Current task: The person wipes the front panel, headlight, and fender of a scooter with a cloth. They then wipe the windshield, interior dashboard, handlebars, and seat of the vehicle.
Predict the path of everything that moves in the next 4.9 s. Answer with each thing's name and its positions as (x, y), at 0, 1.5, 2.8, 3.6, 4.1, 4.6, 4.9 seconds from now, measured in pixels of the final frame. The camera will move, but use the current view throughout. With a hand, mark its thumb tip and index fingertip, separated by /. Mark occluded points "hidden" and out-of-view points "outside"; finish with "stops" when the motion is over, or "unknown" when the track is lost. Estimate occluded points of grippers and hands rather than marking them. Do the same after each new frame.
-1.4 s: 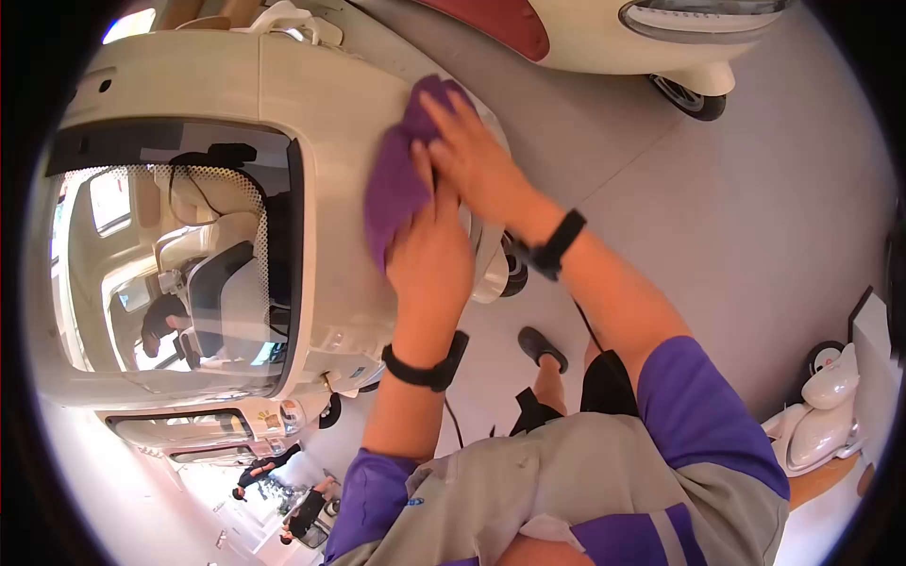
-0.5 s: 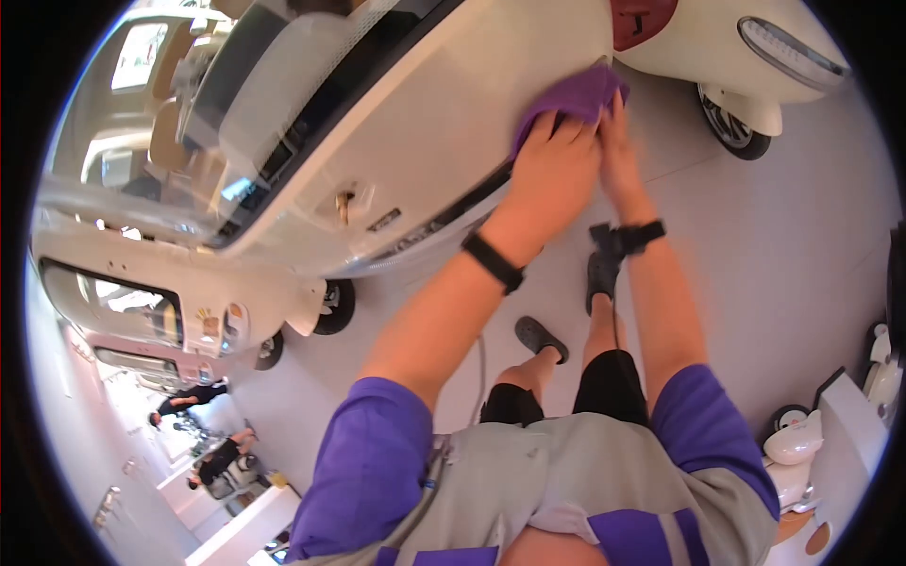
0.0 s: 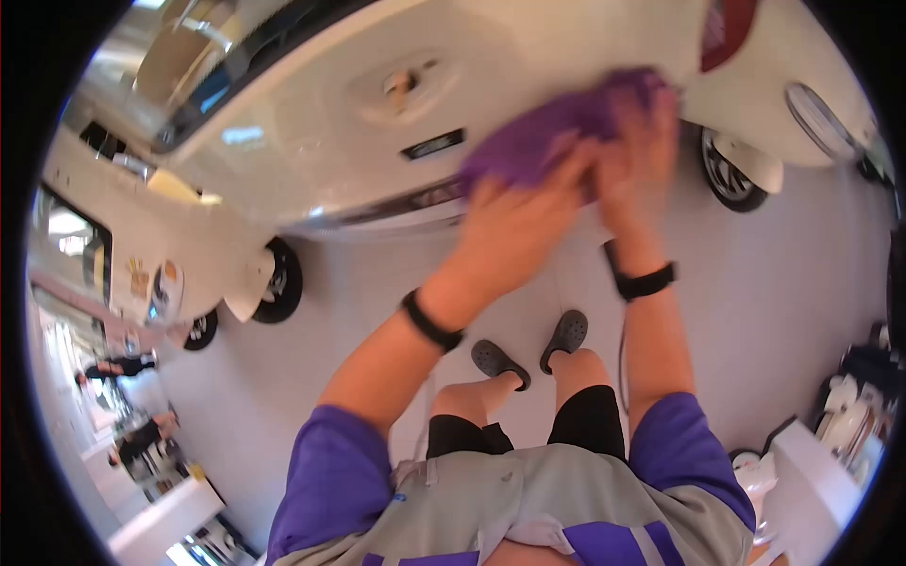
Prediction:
purple cleaning cloth: (563, 130) (430, 239) (340, 237) (353, 230) (437, 251) (488, 232) (418, 238)
left hand: (554, 211)/(559, 198) (453, 261)/(413, 249) (391, 219)/(347, 227) (372, 217)/(357, 210) (434, 246)/(398, 252) (478, 241)/(471, 236) (409, 231)/(381, 233)
right hand: (597, 141)/(600, 103) (467, 244)/(430, 236) (351, 268)/(331, 263) (369, 256)/(353, 253) (464, 250)/(445, 257) (506, 232)/(503, 228) (443, 257)/(423, 264)

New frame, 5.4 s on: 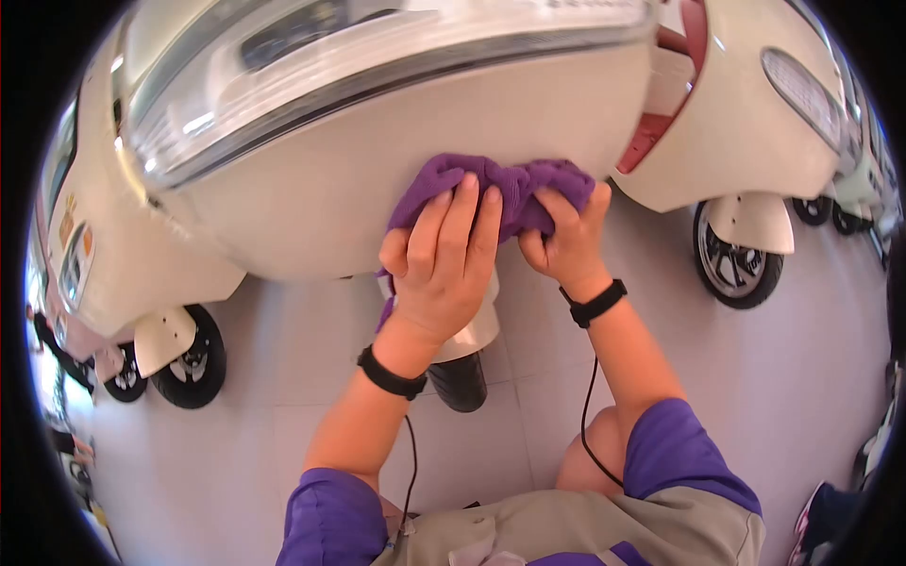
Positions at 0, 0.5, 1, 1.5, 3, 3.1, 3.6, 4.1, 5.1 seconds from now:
purple cleaning cloth: (495, 192) (592, 115) (646, 74) (599, 182) (566, 207) (531, 203) (359, 228) (268, 287) (244, 279)
left hand: (466, 226)/(488, 194) (575, 176)/(587, 128) (651, 129)/(656, 94) (595, 219)/(603, 193) (527, 257)/(538, 233) (497, 256)/(506, 225) (375, 263)/(355, 238) (286, 276)/(284, 263) (237, 277)/(247, 259)
right hand: (528, 218)/(523, 183) (603, 150)/(616, 107) (647, 112)/(656, 77) (576, 203)/(602, 177) (556, 217)/(568, 192) (541, 220)/(538, 197) (399, 247)/(349, 232) (272, 318)/(260, 320) (265, 313)/(243, 297)

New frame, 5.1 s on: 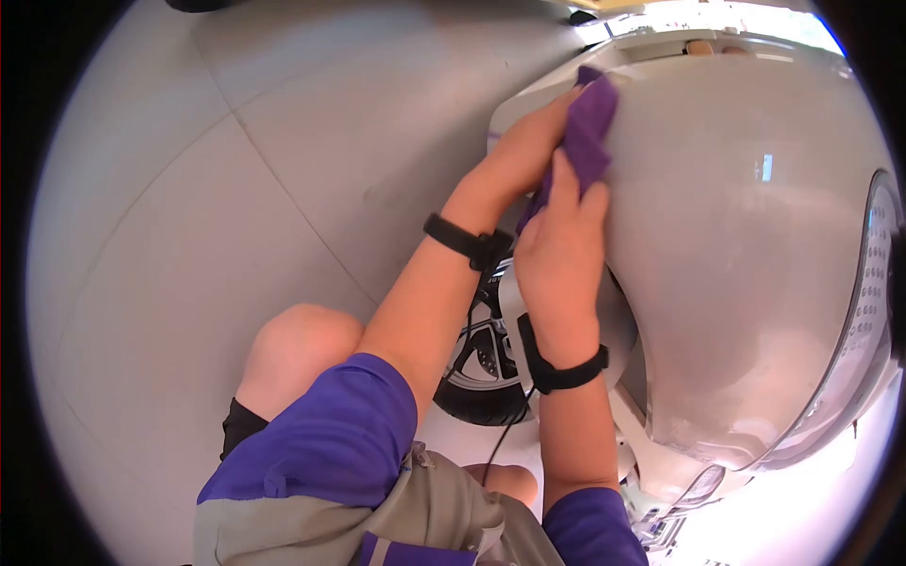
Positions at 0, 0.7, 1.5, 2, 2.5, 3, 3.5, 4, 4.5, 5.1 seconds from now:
purple cleaning cloth: (583, 139) (589, 290) (599, 350) (619, 383) (587, 339) (596, 320) (575, 391) (567, 412) (595, 403) (586, 396)
left hand: (575, 110)/(585, 105) (580, 298)/(572, 290) (588, 333)/(598, 318) (597, 376)/(599, 369) (568, 303)/(588, 287) (563, 288)/(574, 262) (558, 393)/(556, 384) (542, 424)/(570, 419) (571, 422)/(592, 411) (574, 429)/(585, 421)
right hand: (549, 213)/(563, 151) (579, 362)/(589, 320) (574, 399)/(591, 362) (603, 432)/(624, 404) (578, 395)/(588, 370) (590, 372)/(604, 352) (563, 429)/(568, 417) (542, 438)/(568, 425) (566, 419)/(591, 407) (559, 390)/(585, 376)

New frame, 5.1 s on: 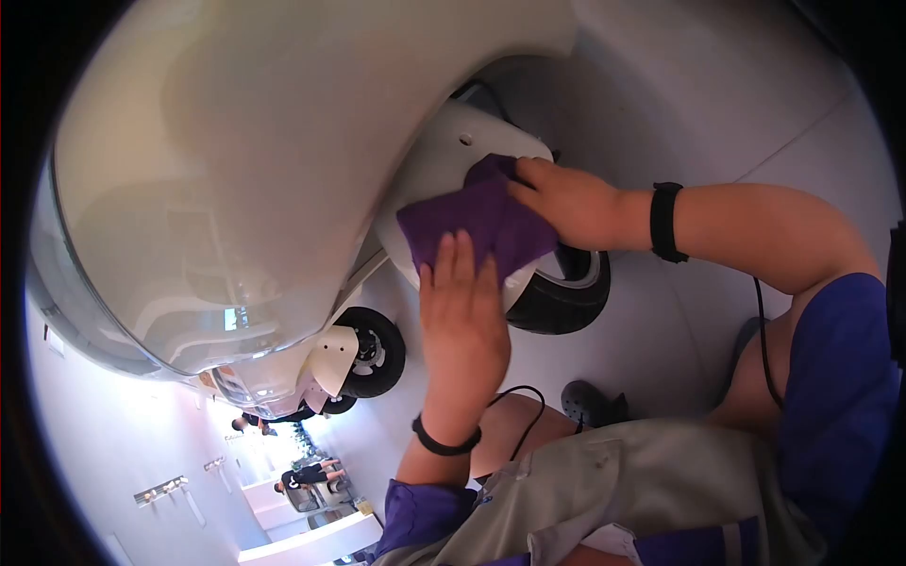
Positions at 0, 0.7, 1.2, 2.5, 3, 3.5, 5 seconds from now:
purple cleaning cloth: (478, 222) (502, 217) (512, 218) (431, 265) (383, 350) (325, 316) (372, 191)
left hand: (488, 292)/(487, 256) (516, 289)/(529, 253) (521, 291)/(531, 265) (441, 313)/(412, 293) (412, 384)/(386, 376) (346, 336)/(330, 343) (361, 264)/(338, 239)
right hand: (534, 211)/(489, 183) (537, 191)/(503, 158) (533, 207)/(513, 174) (477, 235)/(437, 231) (401, 334)/(357, 312) (361, 296)/(317, 297) (464, 141)/(438, 148)

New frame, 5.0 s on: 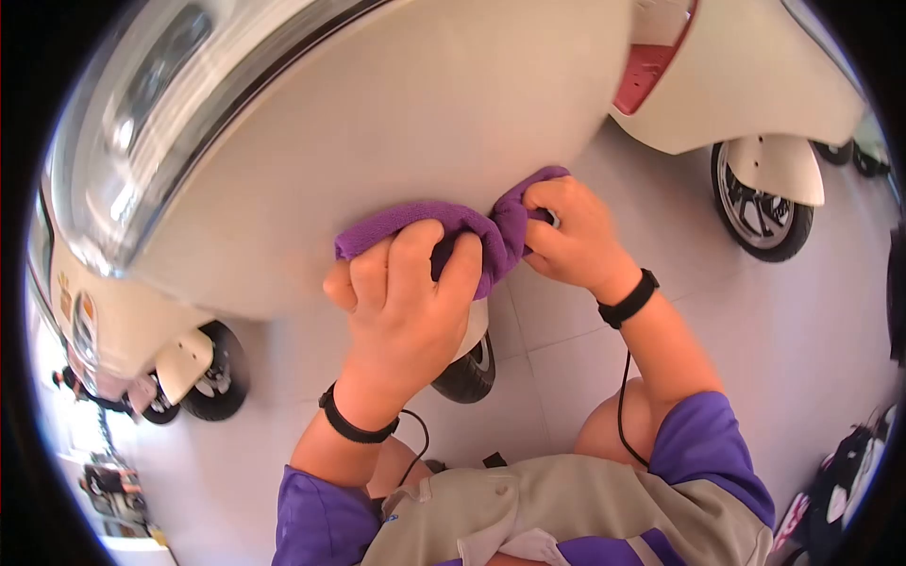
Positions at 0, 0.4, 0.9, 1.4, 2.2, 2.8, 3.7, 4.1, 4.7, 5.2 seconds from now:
purple cleaning cloth: (474, 229) (535, 188) (383, 139) (293, 207) (273, 285) (284, 299) (294, 283) (260, 297) (222, 294) (243, 242)
left hand: (450, 270)/(465, 245) (528, 237)/(543, 206) (356, 245)/(345, 181) (314, 263)/(256, 205) (264, 322)/(229, 284) (318, 312)/(302, 309) (328, 284)/(323, 286) (277, 300)/(275, 297) (235, 313)/(177, 287) (229, 291)/(193, 247)
right hand: (522, 232)/(524, 230) (553, 207)/(557, 176) (456, 177)/(412, 125) (396, 247)/(323, 210) (332, 280)/(288, 263) (281, 329)/(270, 327) (286, 336)/(278, 327) (262, 340)/(237, 329) (278, 283)/(237, 285) (329, 214)/(252, 195)

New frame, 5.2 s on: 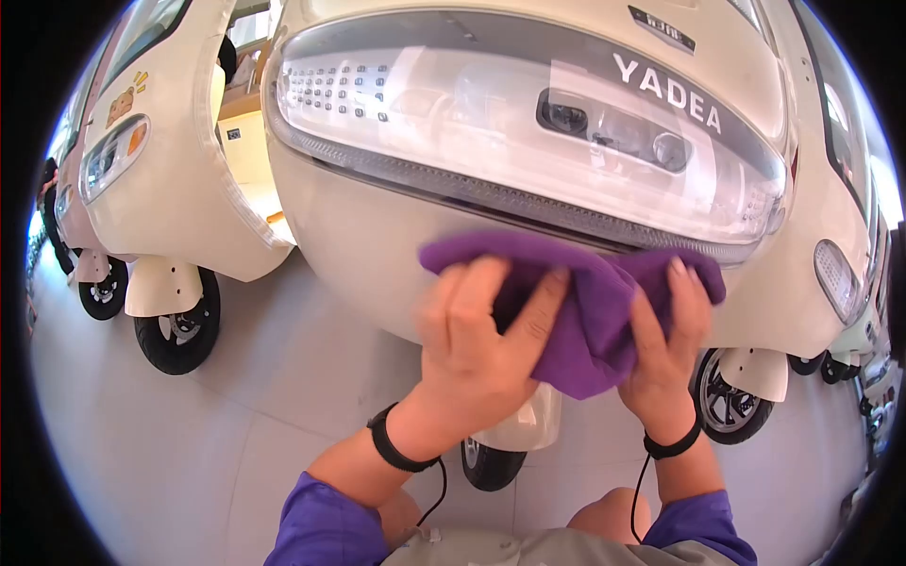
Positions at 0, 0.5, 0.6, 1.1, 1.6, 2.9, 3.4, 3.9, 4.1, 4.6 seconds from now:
purple cleaning cloth: (583, 300) (482, 273) (505, 267) (409, 255) (565, 290) (729, 297) (709, 304) (728, 267) (759, 204) (764, 172)
left hand: (539, 322)/(547, 268) (479, 326)/(447, 247) (477, 323)/(458, 239) (413, 276)/(383, 214) (542, 327)/(530, 256) (695, 343)/(725, 295) (670, 342)/(688, 311) (677, 304)/(718, 252) (698, 264)/(735, 203) (748, 217)/(738, 146)
right hand: (627, 321)/(623, 283) (535, 313)/(506, 257) (564, 322)/(542, 269) (479, 313)/(441, 265) (606, 344)/(596, 307) (722, 315)/(749, 280) (704, 336)/(741, 294) (725, 282)/(773, 234) (758, 228)/(798, 171) (771, 193)/(777, 140)

